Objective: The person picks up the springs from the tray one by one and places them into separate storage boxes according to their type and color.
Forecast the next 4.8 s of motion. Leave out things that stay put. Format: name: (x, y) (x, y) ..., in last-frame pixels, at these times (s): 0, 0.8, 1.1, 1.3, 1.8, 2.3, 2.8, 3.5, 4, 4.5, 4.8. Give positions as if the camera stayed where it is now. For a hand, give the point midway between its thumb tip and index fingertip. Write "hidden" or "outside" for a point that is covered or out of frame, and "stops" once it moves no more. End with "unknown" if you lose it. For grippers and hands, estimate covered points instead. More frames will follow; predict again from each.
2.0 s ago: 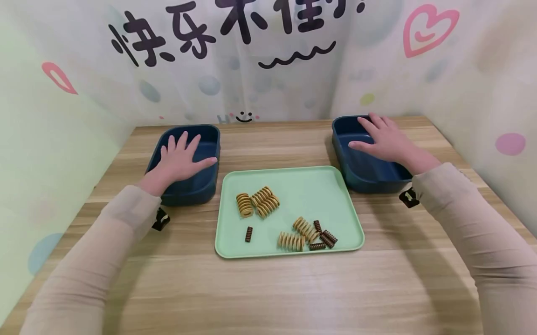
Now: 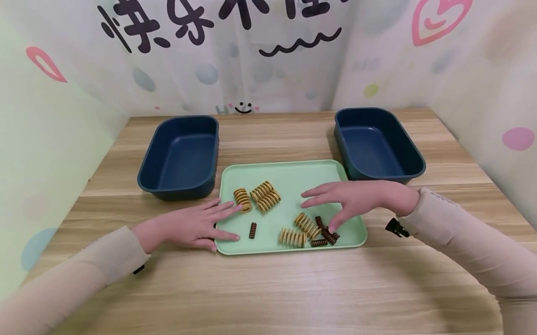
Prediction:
large yellow spring: (307, 225) (307, 225) (308, 227) (308, 226) (307, 221) (307, 221) (309, 218) (317, 200) (324, 182) (337, 159) (341, 147)
right hand: (315, 219) (307, 233) (307, 227) (306, 225) (305, 222) (304, 221) (307, 219) (314, 202) (321, 185) (334, 161) (339, 149)

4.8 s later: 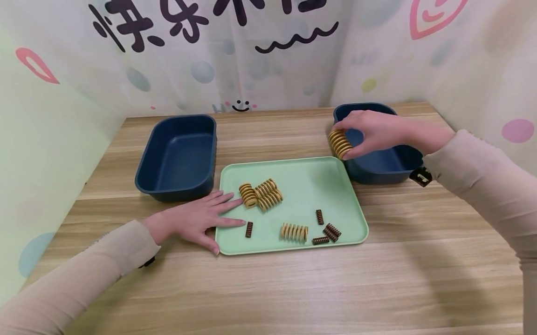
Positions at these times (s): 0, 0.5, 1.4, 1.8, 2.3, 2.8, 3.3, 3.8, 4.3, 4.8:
large yellow spring: (341, 143) (349, 125) (356, 109) (357, 109) (357, 114) (358, 121) stops
right hand: (338, 146) (346, 128) (352, 111) (354, 112) (356, 122) (359, 127) (361, 130) (359, 131) (365, 113) (350, 88)

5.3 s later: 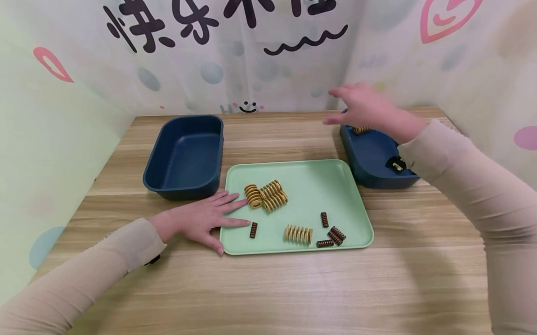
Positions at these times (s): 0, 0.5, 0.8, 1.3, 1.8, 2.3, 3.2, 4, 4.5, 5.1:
large yellow spring: (299, 234) (299, 234) (299, 234) (299, 234) (299, 233) (299, 232) (300, 229) (301, 218) (307, 191) (318, 165)
right hand: (325, 108) (300, 157) (296, 189) (299, 228) (298, 238) (298, 239) (298, 229) (298, 220) (304, 194) (316, 167)

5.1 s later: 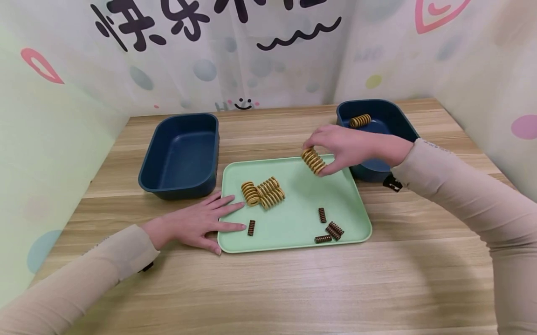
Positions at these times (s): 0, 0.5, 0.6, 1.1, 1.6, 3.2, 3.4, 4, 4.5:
large yellow spring: (314, 161) (329, 139) (331, 135) (346, 121) (355, 115) (372, 128) (373, 131) stops
right hand: (311, 164) (326, 141) (328, 137) (341, 122) (350, 116) (369, 129) (369, 132) (370, 134) (369, 130)

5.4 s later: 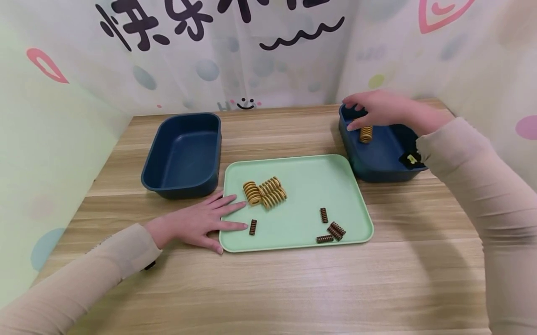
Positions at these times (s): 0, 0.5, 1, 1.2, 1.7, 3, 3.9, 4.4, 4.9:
large yellow spring: (274, 197) (274, 197) (274, 197) (275, 198) (279, 206) (280, 211) (286, 199) (295, 182) (307, 166)
right hand: (342, 116) (298, 166) (282, 197) (282, 200) (279, 207) (277, 215) (283, 203) (292, 186) (302, 170)

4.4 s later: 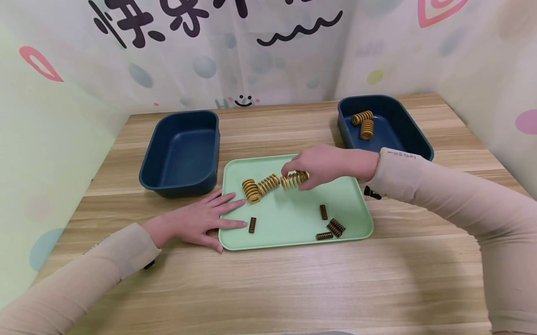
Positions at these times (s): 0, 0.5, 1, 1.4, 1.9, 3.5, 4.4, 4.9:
large yellow spring: (294, 180) (306, 163) (320, 146) (332, 133) (347, 121) (372, 105) (362, 115) (356, 121)
right hand: (290, 184) (301, 167) (316, 151) (327, 139) (341, 126) (369, 108) (362, 117) (352, 125)

